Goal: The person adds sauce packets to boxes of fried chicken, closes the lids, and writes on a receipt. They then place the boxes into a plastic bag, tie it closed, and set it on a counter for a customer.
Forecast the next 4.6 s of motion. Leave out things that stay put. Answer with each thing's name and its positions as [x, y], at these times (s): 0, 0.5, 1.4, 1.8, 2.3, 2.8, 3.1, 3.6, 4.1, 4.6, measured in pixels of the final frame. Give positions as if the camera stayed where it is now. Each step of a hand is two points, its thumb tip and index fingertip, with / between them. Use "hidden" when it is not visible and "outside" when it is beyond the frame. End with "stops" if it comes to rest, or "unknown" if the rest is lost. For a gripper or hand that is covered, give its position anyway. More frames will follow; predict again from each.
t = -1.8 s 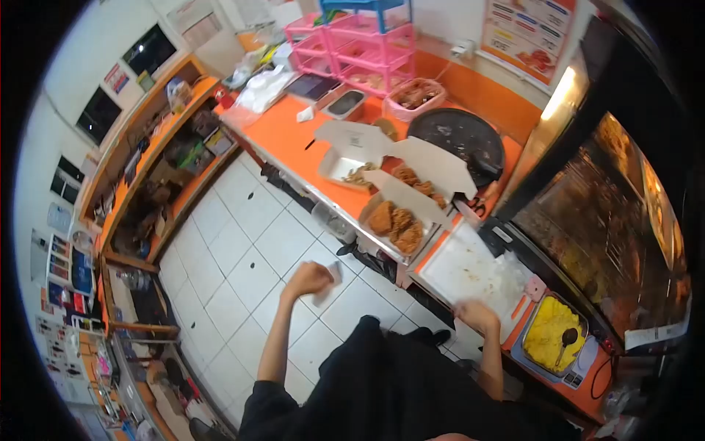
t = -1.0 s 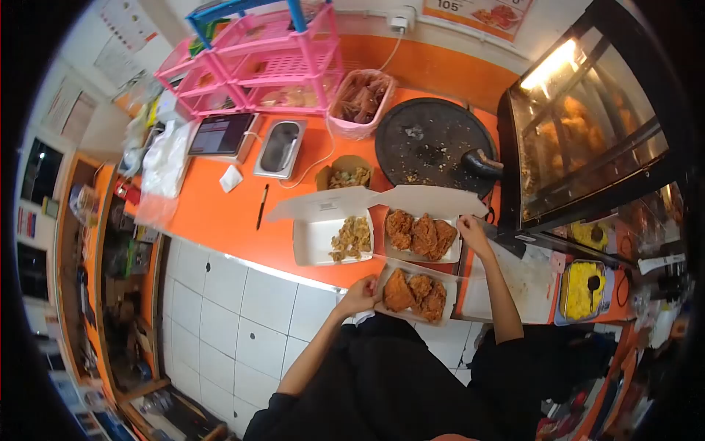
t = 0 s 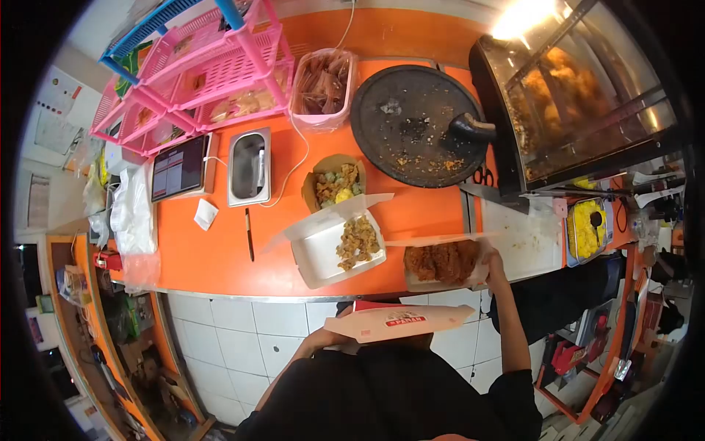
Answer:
white fried chicken box: [394, 322] [305, 332] [195, 277] [191, 268] stops
white fried chicken box: [444, 262] [467, 266] [186, 231] stops
printed paper receipt: hidden hidden [188, 298] [155, 291] [74, 220] [59, 194] [63, 180] [66, 168] [73, 159] [71, 167]
green and yellow sauce bag: [132, 63] [132, 63] [132, 63] [132, 63] [132, 63] [132, 63] [132, 63] [134, 74] [149, 71] [130, 76]
left hand: [346, 338]/[346, 319] [273, 345]/[275, 329] [180, 287]/[187, 268] [147, 283]/[150, 276] [59, 229]/[53, 221] [40, 203]/[36, 196] [47, 184]/[47, 186] [62, 181]/[52, 168] [68, 184]/[61, 157] [67, 193]/[58, 165]
right hand: [482, 260]/[475, 245] [512, 278]/[507, 271] [214, 220]/[217, 205] [197, 217]/[207, 205] [72, 242]/[67, 213] [66, 230]/[59, 201] [68, 222]/[62, 196] [134, 55]/[140, 48] [146, 69]/[149, 60] [127, 68]/[129, 62]

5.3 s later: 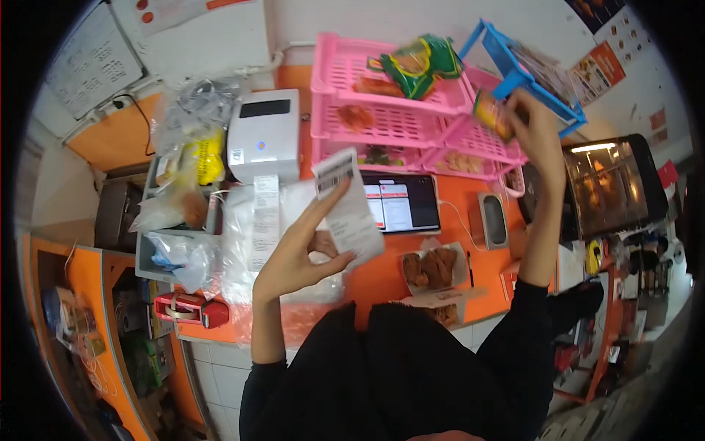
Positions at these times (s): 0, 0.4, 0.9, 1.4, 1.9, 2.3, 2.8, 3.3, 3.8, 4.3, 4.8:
white fried chicken box: [438, 309] [438, 309] [438, 309] [437, 317] [434, 312] [436, 313] [435, 314] [453, 304] stops
printed paper receipt: [348, 207] [368, 292] [374, 274] [370, 272] [370, 272] [370, 272] [370, 272] [373, 274] [396, 292] [386, 310] [373, 310]
black pen: [470, 269] [470, 269] [470, 269] [470, 269] [470, 269] [470, 269] [470, 269] [470, 269] [490, 278] [418, 326] [403, 334]
small sauce packet: [491, 114] [429, 268] [420, 272] stops
small sauce packet: [498, 120] [447, 271] [442, 317] hidden hidden hidden hidden hidden hidden hidden hidden
left hand: [349, 256]/[339, 180] [360, 302]/[374, 277] [378, 287]/[380, 264] [423, 323]/[418, 304] [421, 314]/[396, 305] [416, 309]/[404, 312] [414, 312]/[405, 304] [385, 291]/[377, 288] [398, 309]/[398, 307] [380, 323]/[376, 317] [368, 309]/[369, 310]
right hand: [506, 117]/[513, 116] [449, 268]/[452, 263] [464, 323]/[461, 319] [447, 340]/[444, 333] [453, 306]/[455, 293] [465, 305]/[457, 303] [459, 306]/[455, 306] [486, 279]/[485, 279] [486, 280]/[489, 281] [399, 326]/[405, 319] [389, 331]/[397, 321]

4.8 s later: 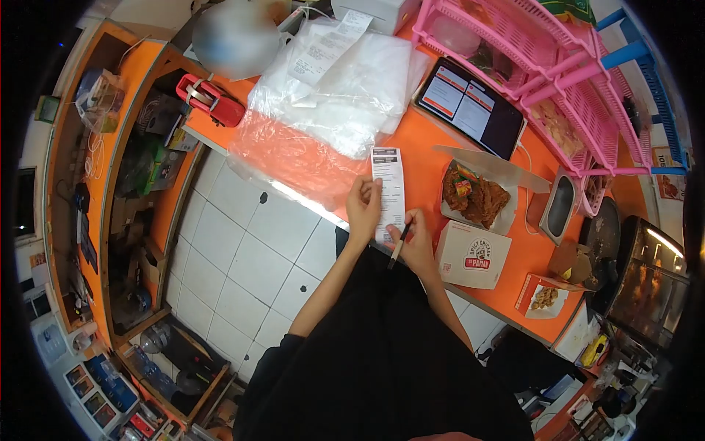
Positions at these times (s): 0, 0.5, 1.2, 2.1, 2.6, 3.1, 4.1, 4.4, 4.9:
printed paper receipt: [388, 194] [394, 193] [392, 190] [405, 167] stops
black pen: [401, 243] [417, 244] [417, 201] [421, 165] stops
left hand: [383, 184]/[383, 187] [393, 213]/[396, 178] [392, 216]/[384, 165] [396, 163]/[407, 136] [474, 207]/[456, 169] [467, 184]/[451, 168] [467, 160]/[468, 170] [469, 156]/[469, 166] [463, 174]/[450, 174]
right hand: [389, 227]/[404, 222] [407, 211]/[411, 208] [397, 188]/[400, 200] [534, 178]/[554, 157] [494, 212]/[513, 205] [516, 198]/[508, 191] [517, 198]/[510, 198] [519, 192]/[508, 198] [506, 198]/[502, 200]

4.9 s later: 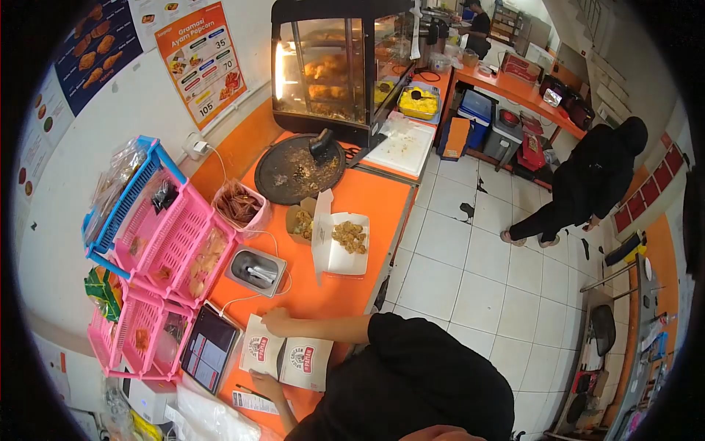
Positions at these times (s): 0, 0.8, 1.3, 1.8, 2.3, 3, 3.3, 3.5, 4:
white fried chicken box: [262, 346] [261, 331] stops
left hand: [250, 369]/[256, 371] [285, 357]/[251, 334] [279, 359]/[259, 333] [288, 353]/[259, 332] [285, 349]/[261, 329] [277, 355]/[271, 338] [275, 355]/[270, 339] [275, 360]/[266, 346] [286, 372]/[271, 358]
right hand: [263, 323]/[267, 323] [280, 324]/[272, 309] [273, 319]/[261, 313] [276, 319]/[261, 318] [276, 323]/[265, 322] [283, 322]/[266, 326] [283, 322]/[266, 328] [286, 322]/[272, 326] [312, 312]/[316, 305]

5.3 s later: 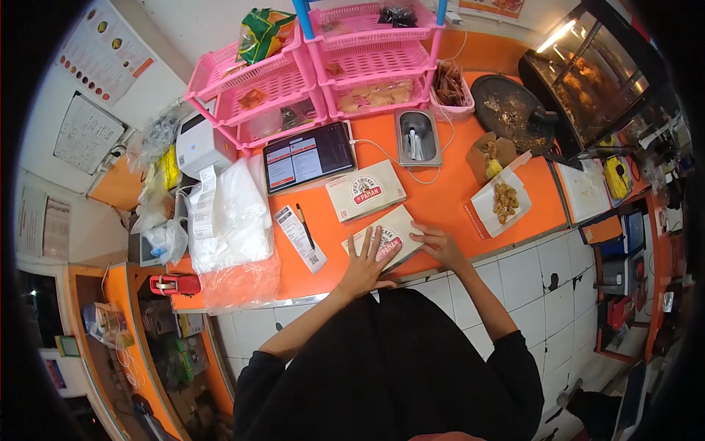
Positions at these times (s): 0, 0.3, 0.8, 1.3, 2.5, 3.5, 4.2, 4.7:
clear plastic bag: hidden hidden hidden [213, 242] [156, 199] [179, 268] [168, 283] [172, 278]
left hand: [393, 275]/[401, 245] [388, 273]/[394, 249] [378, 262]/[380, 239] [246, 339]/[251, 336] [183, 223]/[188, 198] [192, 281]/[192, 281] [181, 307]/[177, 299] [164, 284]/[158, 274]
right hand: [419, 252]/[411, 236] [414, 261]/[410, 238] [407, 255]/[397, 222] [223, 227]/[223, 225] [129, 142]/[135, 134] [194, 246]/[191, 236] [187, 279]/[186, 269] [164, 240]/[162, 242]

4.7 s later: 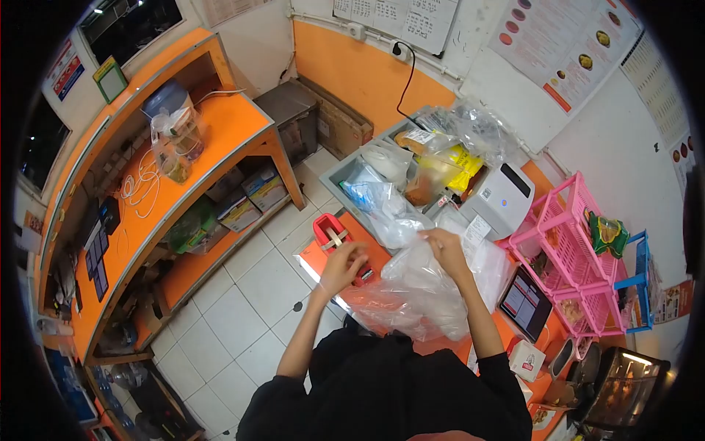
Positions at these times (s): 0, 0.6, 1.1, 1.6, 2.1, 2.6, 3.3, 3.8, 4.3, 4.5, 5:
white fried chicken box: [522, 389] [522, 389] [522, 389] [522, 389] [522, 389] [522, 389] [522, 389] [518, 397] [514, 401] [510, 393] [512, 416]
clear plastic bag: [410, 295] [398, 284] [410, 268] [415, 270] [410, 309] [535, 363] [504, 413] [498, 398] [496, 395] [493, 393] [520, 414]
left hand: [372, 270]/[371, 248] [378, 236]/[377, 228] [382, 240]/[390, 231] [412, 225]/[408, 214] [419, 296]/[424, 283] [456, 440]/[460, 440] [520, 390]/[529, 383] [494, 402]/[510, 399] [490, 394]/[503, 397] [490, 390]/[500, 393] [537, 391]/[532, 388]
right hand: [427, 243]/[422, 239] [390, 237]/[386, 229] [417, 211]/[417, 209] [429, 213]/[429, 212] [407, 315]/[396, 308] [531, 331]/[532, 313] [521, 420]/[528, 411] [505, 413]/[515, 408] [495, 420]/[519, 408] [498, 409]/[519, 388] [499, 422]/[529, 409]

